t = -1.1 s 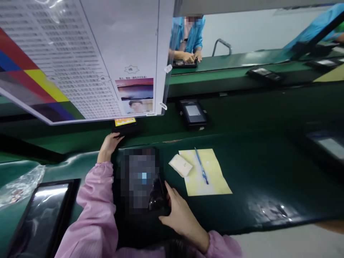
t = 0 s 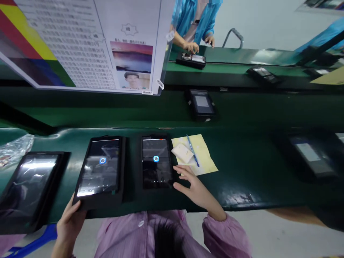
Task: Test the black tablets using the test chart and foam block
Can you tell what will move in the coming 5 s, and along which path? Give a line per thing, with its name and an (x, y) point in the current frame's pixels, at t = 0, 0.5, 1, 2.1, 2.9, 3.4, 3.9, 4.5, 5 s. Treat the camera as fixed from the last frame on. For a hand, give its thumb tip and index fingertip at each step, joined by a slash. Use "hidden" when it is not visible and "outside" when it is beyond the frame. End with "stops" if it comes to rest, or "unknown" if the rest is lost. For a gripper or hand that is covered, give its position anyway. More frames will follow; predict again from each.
black tablet: (156, 162) (156, 162) (157, 161) (86, 144) (71, 153) (74, 152) (80, 154) (133, 148) (159, 157)
left hand: (81, 196)/(83, 186) (101, 187)/(100, 170) (144, 182)/(140, 162) (118, 191)/(62, 183) (117, 192)/(60, 188) (119, 192)/(60, 190) (122, 195)/(62, 195) (91, 182)/(91, 160) (91, 165)/(95, 158)
right hand: (174, 181)/(172, 168) (166, 163)/(170, 152) (170, 155)/(170, 150) (147, 146)/(125, 122) (154, 153)/(130, 128) (156, 153)/(130, 127) (154, 153)/(134, 126) (159, 141)/(154, 132) (171, 148)/(170, 145)

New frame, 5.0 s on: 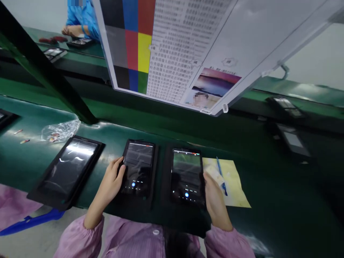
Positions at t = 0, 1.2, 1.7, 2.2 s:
black tablet: (187, 176) (189, 157) stops
black tablet: (138, 168) (148, 164) (162, 116) (202, 170)
left hand: (124, 165)/(125, 158) (124, 154)/(130, 145) (157, 164)/(130, 135) (170, 218)/(128, 184)
right hand: (204, 171)/(199, 166) (171, 156)/(165, 148) unknown

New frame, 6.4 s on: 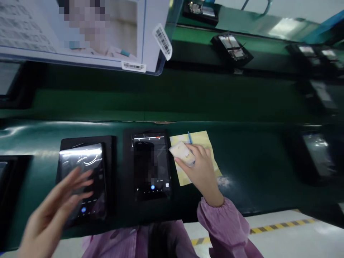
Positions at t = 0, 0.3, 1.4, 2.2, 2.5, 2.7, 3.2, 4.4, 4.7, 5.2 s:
black tablet: (82, 183) (82, 183) (82, 183) (82, 183) (82, 183) (82, 183) (80, 178) (73, 178) (71, 178) (69, 179)
white foam block: (182, 153) (183, 141) (165, 125) (163, 126) (158, 126) (149, 126) (75, 136) (71, 136) stops
right hand: (177, 156)/(184, 145) (180, 148)/(187, 136) (163, 132)/(158, 116) (163, 132)/(159, 115) (161, 131)/(159, 115) (156, 129)/(155, 112) (93, 142)/(90, 121) stops

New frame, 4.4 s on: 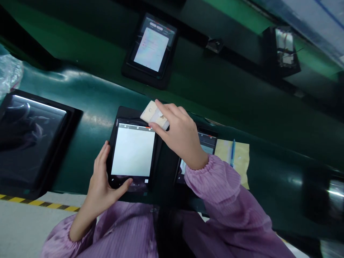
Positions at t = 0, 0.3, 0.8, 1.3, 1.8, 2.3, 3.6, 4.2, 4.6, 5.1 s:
black tablet: (133, 156) (132, 155) (132, 156) (135, 158) (142, 163) stops
white foam block: (155, 115) (154, 115) (153, 115) (242, 152) (243, 176) stops
left hand: (131, 176)/(108, 144) (126, 181)/(106, 146) (127, 182)/(108, 145) (127, 183)/(108, 147) (120, 176)/(104, 144) (130, 152)/(141, 132) (142, 142)/(146, 136) (127, 145)/(137, 138) (138, 141)/(143, 129) (113, 153)/(121, 148)
right hand: (153, 122)/(155, 101) (153, 121)/(154, 101) (153, 122)/(154, 101) (233, 156)/(257, 142) (193, 186)/(216, 158) (216, 171)/(247, 151) (215, 167)/(235, 146) (221, 154)/(208, 151) (230, 155)/(211, 151) (220, 153)/(207, 146)

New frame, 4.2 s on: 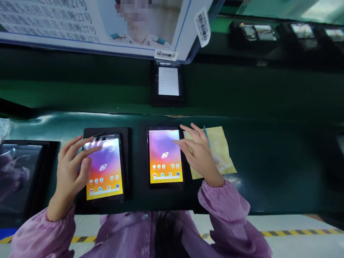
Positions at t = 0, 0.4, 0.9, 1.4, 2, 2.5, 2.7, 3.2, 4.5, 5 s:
black tablet: (165, 157) (165, 157) (165, 157) (165, 157) (165, 157) (165, 157) (167, 157) (154, 121) (187, 79) (187, 79)
black tablet: (104, 169) (104, 169) (104, 169) (104, 169) (104, 169) (101, 168) (103, 168) (98, 123) (123, 71) (123, 71)
black tablet: (169, 80) (169, 80) (169, 80) (169, 80) (169, 80) (169, 80) (169, 80) (169, 80) hidden (243, 73)
black tablet tray: (162, 161) (162, 161) (162, 161) (162, 161) (162, 161) (162, 161) (164, 161) (151, 125) (183, 85) (183, 85)
black tablet tray: (106, 168) (106, 168) (106, 168) (106, 168) (106, 168) (106, 169) (108, 169) (105, 127) (121, 79) (121, 79)
black tablet tray: (168, 85) (168, 85) (168, 85) (168, 85) (168, 85) (168, 85) (168, 85) (168, 85) hidden (239, 80)
left hand: (89, 156)/(100, 148) (102, 151)/(108, 140) (79, 166)/(88, 160) (90, 146)/(79, 134) (88, 156)/(76, 142) (94, 190)/(78, 169) (108, 198)/(76, 180) (112, 152)/(84, 131) (85, 117)/(88, 114) (84, 116)/(91, 114)
right hand: (178, 141)/(172, 142) (182, 140)/(172, 142) (173, 140)/(167, 139) (159, 143)/(157, 134) (192, 160)/(187, 146) (172, 193)/(188, 163) (174, 195)/(183, 169) (162, 150)/(176, 129) unknown

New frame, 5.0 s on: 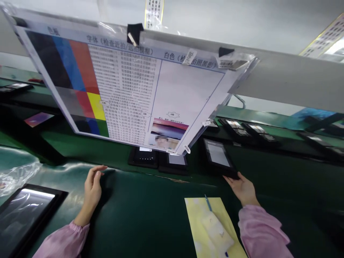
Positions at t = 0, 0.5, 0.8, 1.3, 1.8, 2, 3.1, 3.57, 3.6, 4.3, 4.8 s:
black tablet: (217, 154) (223, 171) (227, 185) (140, 229) (141, 228) (141, 228) (140, 225) (145, 224) (146, 225) (143, 195) (100, 229)
black tablet tray: (216, 158) (221, 177) (226, 192) (141, 235) (142, 232) (142, 232) (142, 232) (142, 232) (142, 232) hidden hidden
left hand: (99, 169)/(103, 168) (100, 171)/(104, 170) (108, 177)/(111, 174) (122, 187)/(128, 178) (125, 190)/(131, 184) (124, 191)/(131, 184) (120, 200)/(131, 186) (119, 200)/(131, 180) (119, 200)/(131, 179) outside/(105, 198) outside/(77, 253)

